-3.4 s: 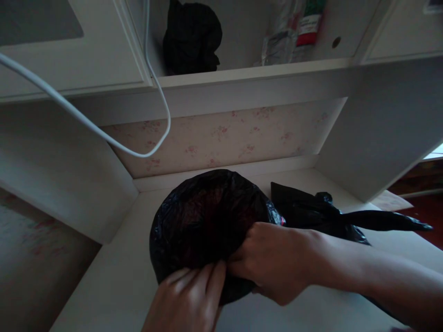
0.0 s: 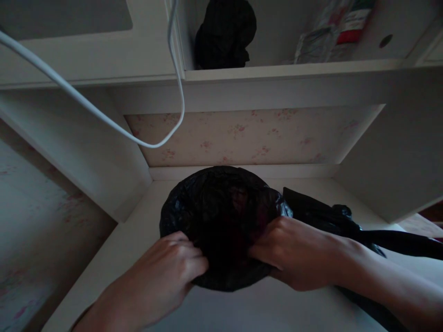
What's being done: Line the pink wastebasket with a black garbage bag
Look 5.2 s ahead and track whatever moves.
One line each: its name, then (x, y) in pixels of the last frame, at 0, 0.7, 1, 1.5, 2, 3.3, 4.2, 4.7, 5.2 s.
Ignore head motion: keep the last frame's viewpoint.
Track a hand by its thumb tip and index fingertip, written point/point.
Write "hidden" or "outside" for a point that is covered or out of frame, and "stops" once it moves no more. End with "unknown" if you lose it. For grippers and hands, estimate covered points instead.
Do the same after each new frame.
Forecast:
pink plastic wastebasket: (224, 229) (220, 229) (211, 228) (211, 229) (207, 231) (212, 232) (213, 232) (211, 235) (220, 237)
black garbage bag: (224, 226) (219, 226) (209, 223) (210, 226) (206, 228) (210, 230) (213, 231) (211, 235) (220, 237)
left hand: (183, 267)/(197, 284) (183, 265)/(193, 287) (210, 307)/(224, 252) (176, 273)/(198, 283) (198, 287)/(217, 287) (175, 285)/(205, 263) (186, 300)/(200, 260) (146, 204)/(150, 192) (167, 212)/(163, 195)
right hand: (264, 267)/(257, 263) (261, 293)/(246, 262) (251, 268)/(233, 244) (251, 286)/(242, 260) (249, 259)/(252, 263) (261, 270)/(236, 257) (272, 274)/(245, 225) (235, 169)/(232, 156) (221, 176)/(229, 183)

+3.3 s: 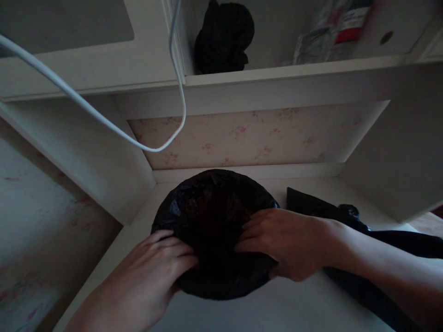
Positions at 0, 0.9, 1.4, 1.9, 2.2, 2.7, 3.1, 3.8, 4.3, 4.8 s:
pink plastic wastebasket: (216, 234) (217, 234) (215, 237) (225, 239) (225, 239) (223, 233) (223, 236) (224, 226) (221, 229) (225, 230)
black garbage bag: (215, 232) (217, 233) (215, 237) (225, 239) (225, 239) (224, 231) (223, 234) (224, 222) (221, 226) (225, 224)
left hand: (181, 288)/(210, 265) (192, 302)/(205, 262) (151, 207)/(155, 195) (171, 214)/(167, 198) (164, 217)/(163, 203) (221, 273)/(228, 265) (222, 271)/(228, 264) (227, 268)/(230, 260) (232, 274)/(229, 265) (228, 285)/(233, 274)
right hand: (267, 272)/(241, 260) (278, 277)/(250, 226) (238, 170)/(235, 158) (224, 178)/(233, 184) (223, 173)/(228, 178) (261, 193)/(257, 180) (271, 188)/(263, 182) (244, 280)/(245, 255) (240, 292)/(251, 266) (242, 315)/(234, 271)

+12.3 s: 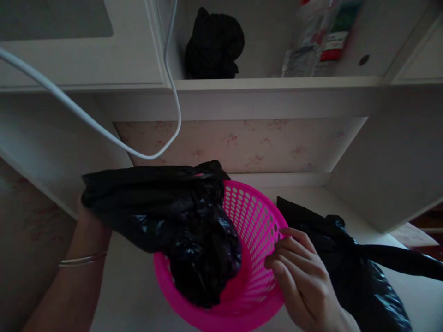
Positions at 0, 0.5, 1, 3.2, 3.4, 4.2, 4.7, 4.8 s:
pink plastic wastebasket: (239, 258) (256, 253) (253, 260) (245, 256) (245, 256) (254, 262) (262, 261) (267, 261)
black garbage bag: hidden hidden (136, 246) (145, 247) stops
knotted black garbage bag: (346, 263) (346, 263) (346, 263) hidden (290, 175) (232, 243) (253, 257) (257, 254)
right hand: (273, 264)/(267, 278) (330, 242)/(315, 252) (329, 283)/(316, 273) unknown

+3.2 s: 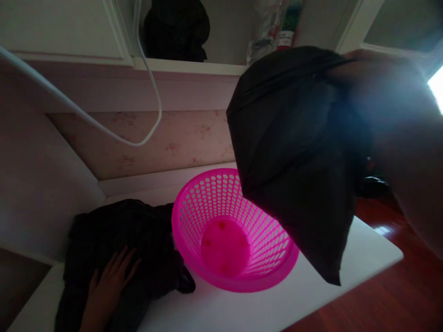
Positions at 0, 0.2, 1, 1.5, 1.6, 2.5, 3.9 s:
pink plastic wastebasket: (232, 232) (232, 232) (240, 234) (247, 227) (252, 223) stops
knotted black garbage bag: hidden (261, 154) (228, 202) (241, 223) (244, 220) (253, 222) (262, 222)
left hand: (115, 280)/(138, 260) (117, 283)/(138, 261) (226, 268)/(222, 241) (226, 276)/(227, 250) (235, 283)/(240, 255) (225, 227)/(223, 230) (231, 220)/(231, 204)

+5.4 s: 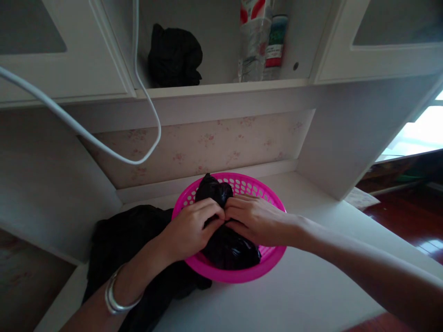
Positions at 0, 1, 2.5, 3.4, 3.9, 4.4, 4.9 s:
knotted black garbage bag: (225, 229) (229, 227) (226, 225) (226, 217) (227, 218) (225, 222) (225, 223)
left hand: (220, 217)/(222, 223) (224, 221)/(231, 222) (219, 218)/(232, 222) (212, 215)/(223, 216) (224, 221)/(224, 216) (218, 218)/(221, 222) (219, 209)/(218, 221)
right hand: (227, 224)/(227, 226) (239, 229)/(238, 234) (237, 229)/(238, 233) (242, 209)/(240, 212) (241, 221)/(238, 216) (228, 214)/(235, 212) (242, 216)/(230, 215)

